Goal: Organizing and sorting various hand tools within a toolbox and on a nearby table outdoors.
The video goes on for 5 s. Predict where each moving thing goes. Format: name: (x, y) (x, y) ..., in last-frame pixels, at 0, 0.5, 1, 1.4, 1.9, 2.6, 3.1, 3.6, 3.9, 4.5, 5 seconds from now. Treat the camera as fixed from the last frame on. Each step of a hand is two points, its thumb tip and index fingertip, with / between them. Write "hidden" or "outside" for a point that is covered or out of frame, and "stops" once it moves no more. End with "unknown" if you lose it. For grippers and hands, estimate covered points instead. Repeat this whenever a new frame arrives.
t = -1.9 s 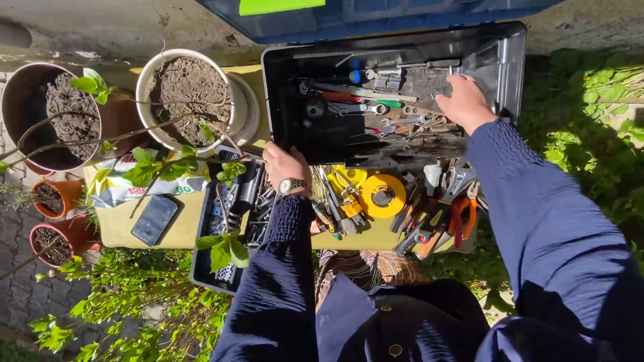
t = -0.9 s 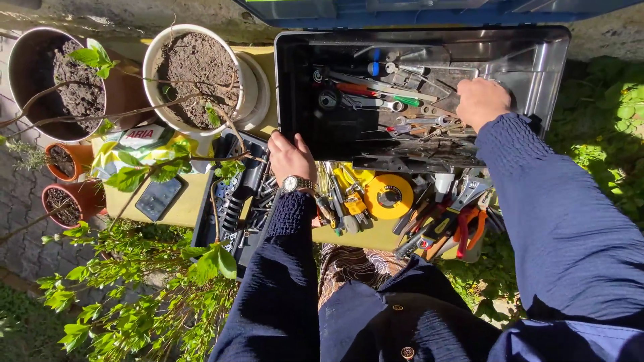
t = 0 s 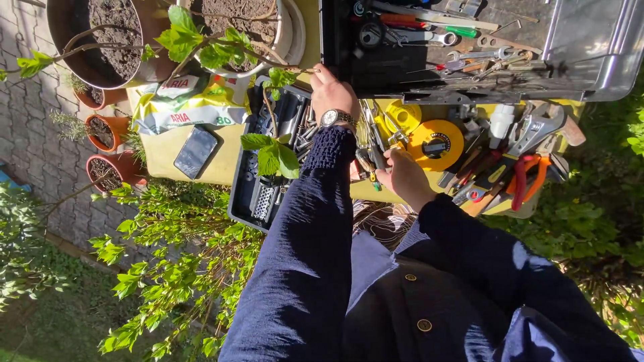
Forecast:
black plastic toolbox: (478, 35) (472, 22) (482, 13) (479, 13) (479, 24) (453, 31) (460, 31) (469, 26) (473, 23) (480, 22) (471, 27)
gray-handled screwdriver: (375, 149) (384, 164) stops
long pale flat strip: (441, 17) (441, 17) (426, 10) (424, 16) (461, 28) (498, 144) (483, 134) stops
small thin metal tool: hidden hidden hidden hidden hidden hidden hidden hidden (495, 47) (491, 50) (504, 119)
left hand: (336, 81)/(318, 68) (333, 85)/(318, 71) (325, 48)/(321, 66) stops
right hand: (380, 170)/(387, 158) (435, 150)/(435, 139) (478, 27)/(479, 13) (490, 21)/(483, 22) (560, 56)/(552, 64) (446, 197)/(452, 197) (457, 180)/(459, 173) (552, 46)/(550, 33) (536, 56)/(534, 59) (527, 68)/(528, 66) (508, 139)/(508, 142)

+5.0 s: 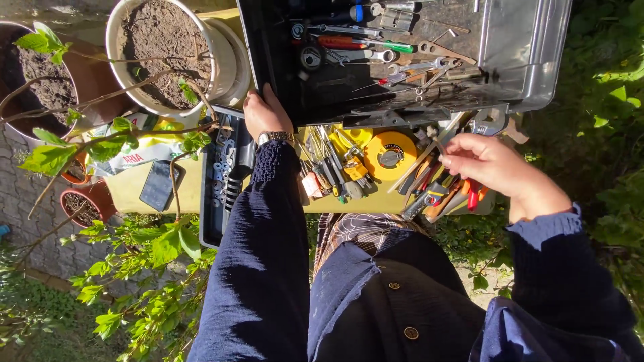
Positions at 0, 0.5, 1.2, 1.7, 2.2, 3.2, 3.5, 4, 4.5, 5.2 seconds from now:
black plastic toolbox: (402, 50) (402, 62) (404, 65) (400, 55) (407, 59) (404, 66) (405, 65) (403, 59) stops
small thin metal tool: (438, 143) (398, 173) (361, 153) hidden hidden hidden hidden hidden hidden hidden
short silver wrench: (418, 66) (418, 66) (418, 66) (418, 66) (412, 71) (366, 180) (339, 176) (328, 165) hidden hidden
gray tape roll: (311, 57) (311, 57) (311, 57) (311, 57) (311, 57) (311, 57) (311, 57) (311, 57) (311, 57) (342, 75)
right hand: (443, 163)/(444, 165) (402, 191)/(404, 191) (367, 163)/(371, 157) (406, 144)/(402, 138) (443, 60)/(435, 59) (387, 200)/(385, 196) (348, 190)/(355, 183) (381, 178)/(380, 168) (324, 83)/(323, 77) (357, 93)/(351, 87)

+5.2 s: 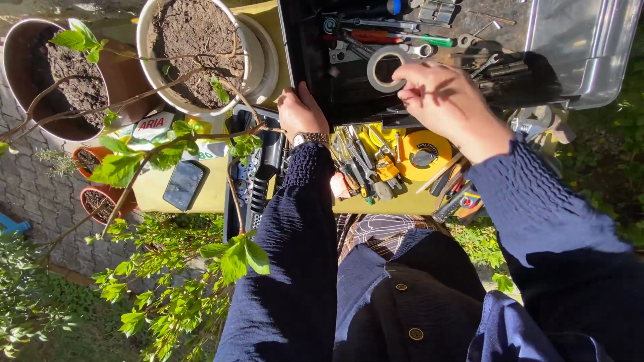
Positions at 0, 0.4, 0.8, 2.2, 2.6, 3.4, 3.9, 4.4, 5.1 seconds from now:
black plastic toolbox: (453, 50) (448, 58) (446, 58) (455, 44) (452, 54) (454, 53) (452, 49) (452, 41) (459, 35)
gray tape roll: (388, 69) (437, 166) (424, 168) (418, 164) stops
metal hex key set: (437, 11) hidden hidden (435, 10) (436, 17) (503, 137) hidden hidden hidden
black and blue screwdriver: (381, 7) (381, 7) (381, 7) (381, 7) (381, 7) (381, 7) (381, 7) (376, 4) (394, 46)
right hand: (408, 88)/(400, 83) (441, 191)/(441, 177) (423, 189)/(426, 170) (445, 16)/(441, 6) (446, 29)/(455, 28) (480, 161)/(487, 163) (474, 95)/(479, 72) (398, 23)/(387, 9) (410, 59)/(413, 52)

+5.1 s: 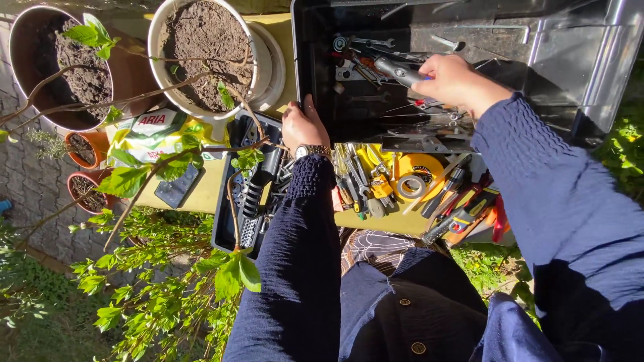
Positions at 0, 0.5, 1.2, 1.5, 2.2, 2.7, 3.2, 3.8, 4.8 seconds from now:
black plastic toolbox: (463, 72) (445, 72) (437, 84) (432, 88) (437, 90) (437, 84) (458, 72) (460, 76) (448, 87)
black and blue screwdriver: (401, 73) (472, 162) (452, 208) (407, 200) (395, 180) stops
orange-handled tool: (370, 63) (370, 63) (370, 63) (370, 63) (370, 63) (370, 63) (375, 63) (386, 74) hidden
left hand: (307, 97)/(304, 113) (310, 98)/(301, 107) (311, 105)/(296, 109) (311, 105)/(295, 108) (307, 102)/(296, 109) (308, 82)/(296, 97) stops
right hand: (415, 89)/(418, 82) (498, 214)/(483, 197) (453, 248)/(453, 239) (422, 243)/(419, 233) (428, 245)/(429, 225) (482, 349)/(454, 319) (409, 79)/(403, 84) (399, 87)/(407, 78) (487, 179)/(492, 166)

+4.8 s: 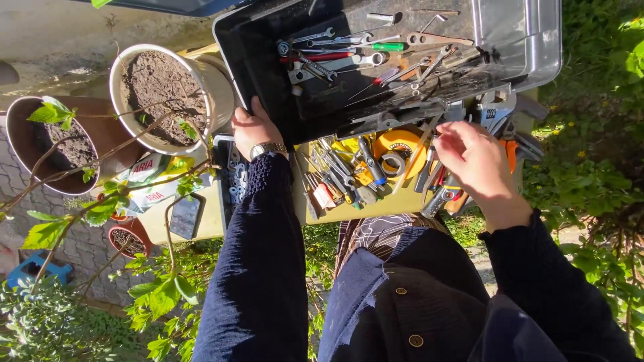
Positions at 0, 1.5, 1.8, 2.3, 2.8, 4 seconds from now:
black plastic toolbox: (387, 62) (381, 55) (384, 52) (384, 60) (365, 63) (390, 52)
long red pencil: (317, 57) (320, 60) (320, 57) (459, 119) (441, 156) (400, 160)
right hand: (435, 143)/(439, 130) (351, 56)/(341, 52) (358, 60)/(352, 64) (465, 166)/(453, 153) (443, 188)/(437, 188) (351, 56)/(347, 59)

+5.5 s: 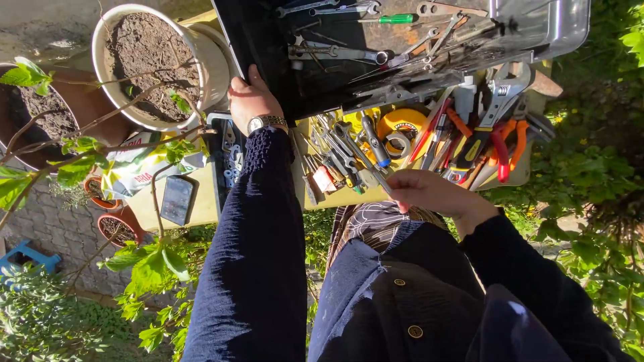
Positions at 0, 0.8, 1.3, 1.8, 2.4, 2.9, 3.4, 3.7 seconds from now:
black plastic toolbox: (397, 38) (395, 38) (394, 36) (402, 29) (393, 26) (404, 30) (399, 36) (398, 32)
silver ratchet wrench: (364, 161) (395, 156) (456, 127) (433, 135) (433, 135) hidden hidden hidden
green-handled screwdriver: (390, 19) (390, 19) (390, 19) (390, 19) (379, 22) (370, 131) (355, 157) (350, 153)
silver combination wrench: (345, 10) (345, 10) (345, 10) (345, 10) (345, 10) (395, 62) (452, 120) hidden
right hand: (393, 195)/(391, 199) (404, 197)/(400, 190) (432, 164)/(445, 157) (396, 34)/(400, 28) (409, 22)/(399, 22) (393, 156)/(395, 149) (372, 165)/(377, 149) (442, 119)/(438, 107)

